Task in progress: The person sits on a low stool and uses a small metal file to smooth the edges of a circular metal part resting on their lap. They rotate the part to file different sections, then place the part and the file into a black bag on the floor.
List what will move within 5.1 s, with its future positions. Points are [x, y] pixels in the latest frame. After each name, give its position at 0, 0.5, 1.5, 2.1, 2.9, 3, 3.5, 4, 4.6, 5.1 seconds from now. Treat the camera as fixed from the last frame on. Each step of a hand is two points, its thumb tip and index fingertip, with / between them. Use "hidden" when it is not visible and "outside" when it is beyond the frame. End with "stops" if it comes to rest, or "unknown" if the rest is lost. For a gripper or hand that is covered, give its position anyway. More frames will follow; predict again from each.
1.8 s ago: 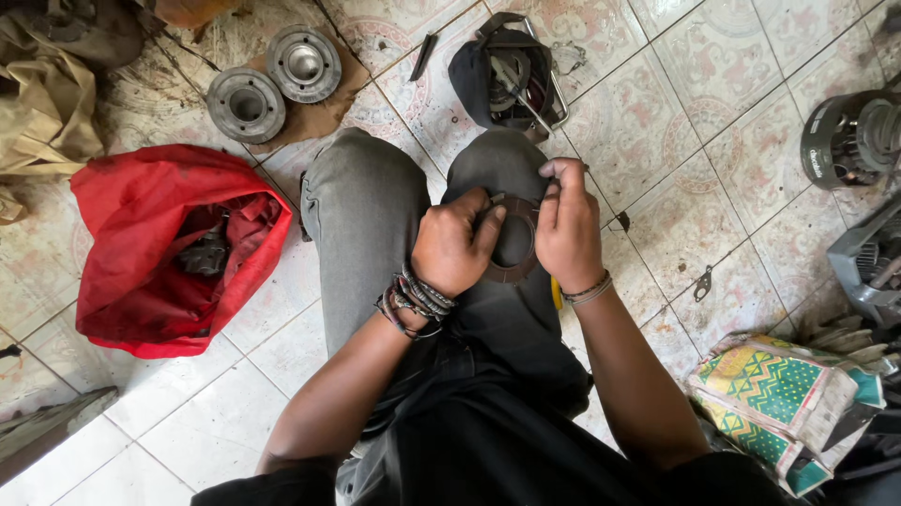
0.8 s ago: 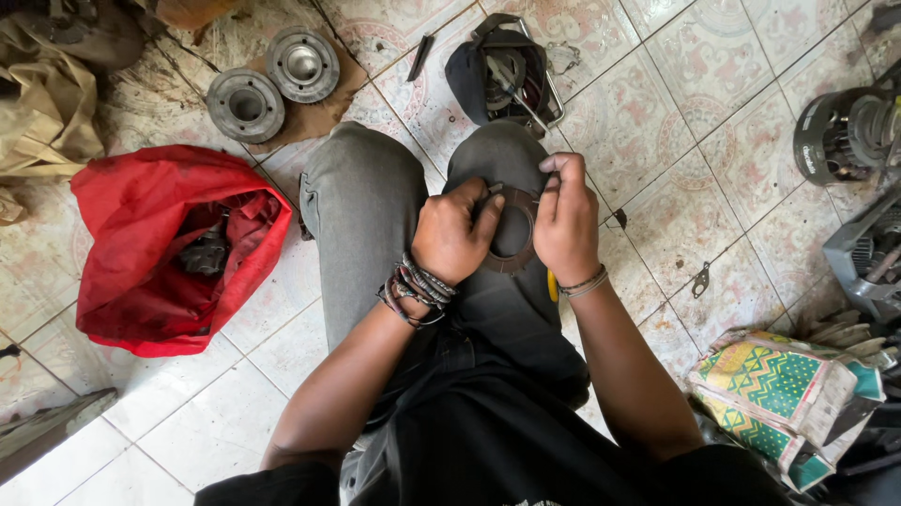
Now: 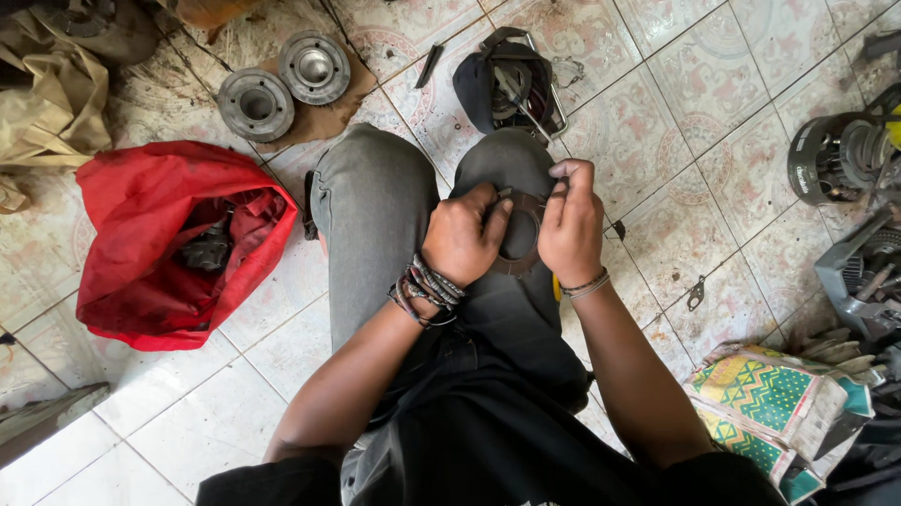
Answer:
brown ring-shaped clutch plate: [512, 235] [511, 234] [516, 232] [511, 230] [521, 220] [521, 222] [532, 239] [526, 240] [524, 239] [519, 238]
yellow-handled bent-tip pliers: [556, 285] [556, 284] [557, 281] [552, 272] [568, 267] [568, 269] [568, 272] [571, 301] [567, 305] [561, 306]
left hand: [507, 205]/[497, 216] [506, 204]/[496, 215] [508, 203]/[499, 214] [501, 203]/[492, 213] [488, 218]/[491, 220] [487, 221]/[486, 227] [502, 245]/[491, 255] [513, 212]/[500, 228] [510, 208]/[499, 230] [506, 209]/[493, 230]
right hand: [565, 184]/[554, 170] [554, 194]/[544, 181] [567, 185]/[552, 178] [563, 181]/[553, 175] [583, 219]/[579, 203] [583, 218]/[579, 201] [588, 213]/[584, 210] [590, 216]/[575, 214] [579, 213]/[563, 194] [568, 213]/[557, 191]

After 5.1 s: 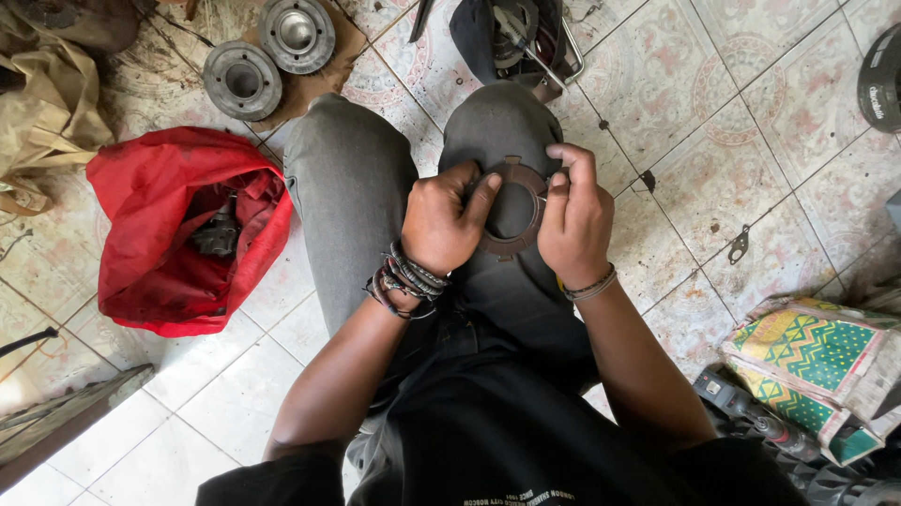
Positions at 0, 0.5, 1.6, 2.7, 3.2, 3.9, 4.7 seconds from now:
brown ring-shaped clutch plate: [508, 209] [515, 227] stops
yellow-handled bent-tip pliers: [560, 282] [570, 251] [555, 249] [552, 214] stops
left hand: [491, 177]/[479, 202] [490, 199]/[476, 227] [496, 200]/[481, 208] [495, 202]/[487, 217] [494, 199]/[485, 216] [493, 201]/[486, 216] [487, 212]/[483, 226]
right hand: [564, 176]/[550, 151] [590, 170]/[564, 159] [556, 189]/[550, 188] [525, 188]/[519, 181] [526, 189]/[517, 182] [525, 206]/[518, 203] [525, 190]/[519, 185]

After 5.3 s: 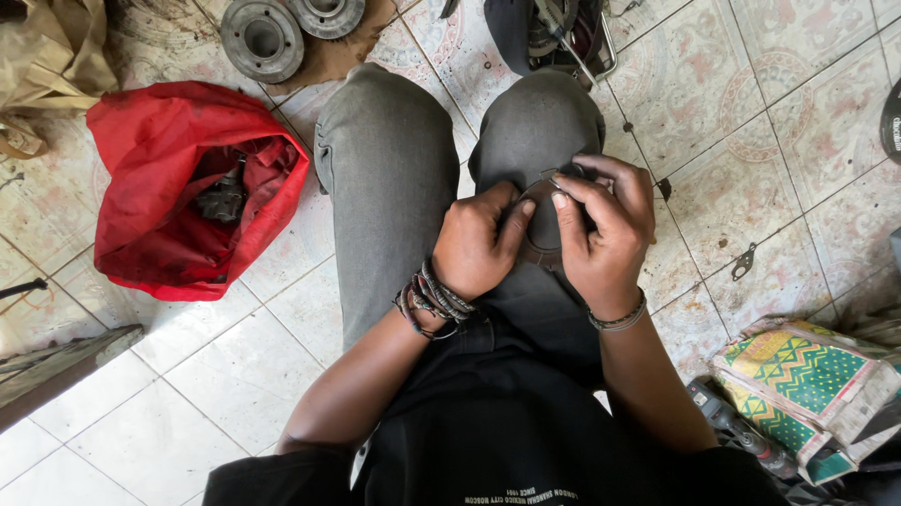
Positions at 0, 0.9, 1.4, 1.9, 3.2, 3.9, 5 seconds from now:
right hand: [560, 186]/[555, 177] [554, 192]/[548, 186] [553, 195]/[547, 191] [565, 192]/[559, 190] [557, 185]/[551, 181] [559, 187]/[553, 185] [553, 196]/[549, 195]

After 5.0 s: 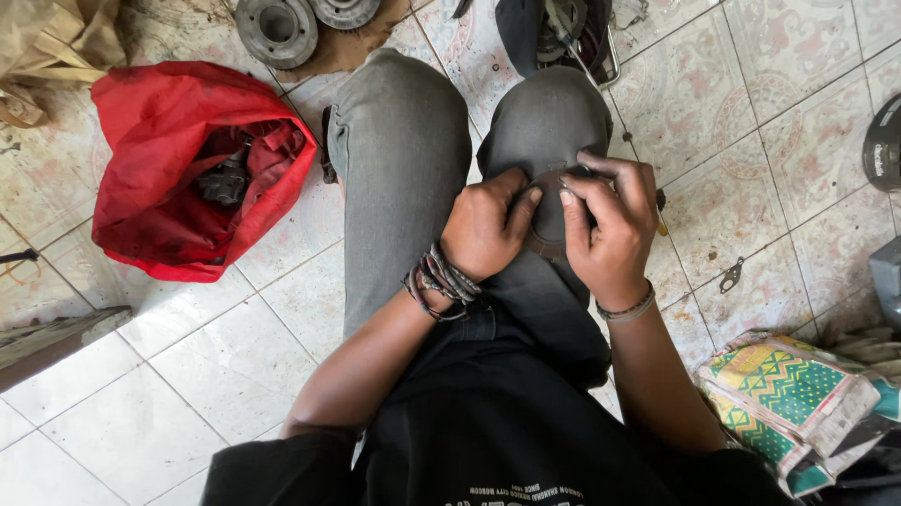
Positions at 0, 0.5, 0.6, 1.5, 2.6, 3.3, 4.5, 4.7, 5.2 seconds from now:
yellow-handled bent-tip pliers: [595, 208] [660, 223] [661, 219] [661, 220] [597, 205] [657, 227] [657, 237] [655, 237] [593, 215]

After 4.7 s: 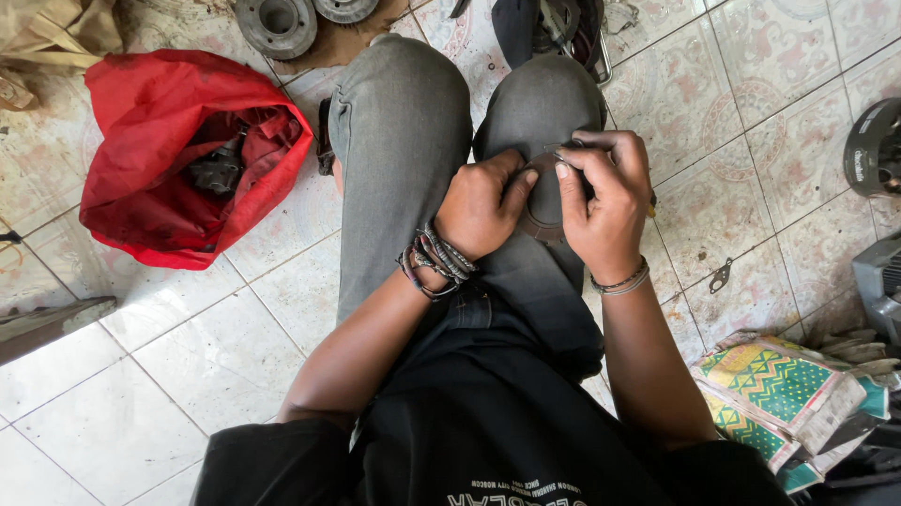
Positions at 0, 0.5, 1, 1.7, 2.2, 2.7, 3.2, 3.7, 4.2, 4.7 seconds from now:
brown ring-shaped clutch plate: [545, 197] [546, 198] [542, 197] [543, 198] [545, 198] [543, 197] [545, 200] [552, 199] [579, 183] [656, 188]
yellow-handled bent-tip pliers: [650, 207] [589, 186] [647, 208] [652, 210] [651, 218] [651, 218] [591, 187] [597, 237] [636, 259] [674, 269]
left hand: [530, 174]/[522, 187] [533, 176]/[522, 189] [530, 176]/[519, 187] [531, 176]/[521, 187] [531, 176]/[519, 189] [531, 177]/[519, 188] [531, 177]/[522, 188] [529, 174]/[521, 187] [537, 161]/[544, 184] [671, 187]/[640, 154]
right hand: [563, 157]/[559, 155] [567, 157]/[561, 156] [561, 156]/[556, 157] [562, 158]/[556, 155] [565, 161]/[559, 158] [563, 160]/[556, 159] [563, 163]/[559, 161] [586, 147]/[582, 141] [686, 176]/[674, 168] [723, 163]/[695, 180]

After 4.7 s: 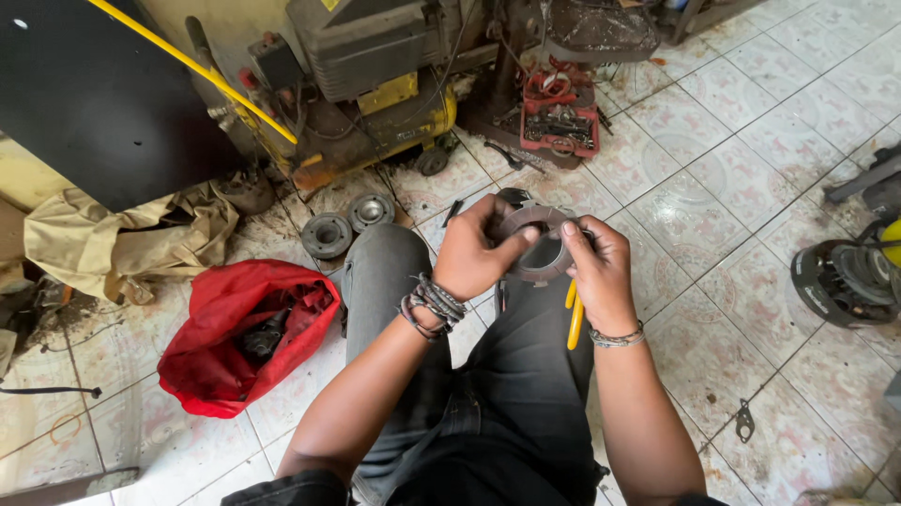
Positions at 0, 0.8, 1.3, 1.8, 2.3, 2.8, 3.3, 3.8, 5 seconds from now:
brown ring-shaped clutch plate: [535, 245] [574, 188] [612, 76] [608, 31] [608, 39] [557, 102] [559, 96] [554, 111] [557, 107]
yellow-handled bent-tip pliers: [576, 302] [596, 255] [633, 139] [626, 104] [618, 103] [575, 157] stops
left hand: [532, 235]/[515, 224] [521, 169]/[548, 170] [572, 67]/[583, 74] [562, 16]/[582, 13] [555, 43]/[566, 37] [541, 90]/[554, 93] [531, 69]/[546, 80] [555, 101]/[537, 83] [527, 82]/[548, 87]
right hand: [570, 227]/[563, 241] [616, 170]/[602, 184] [694, 48]/[637, 66] [657, 25]/[640, 33] [654, 34]/[640, 42] [591, 103]/[580, 111] [593, 101]/[583, 107] [589, 107]/[579, 121] [594, 105]/[583, 111]

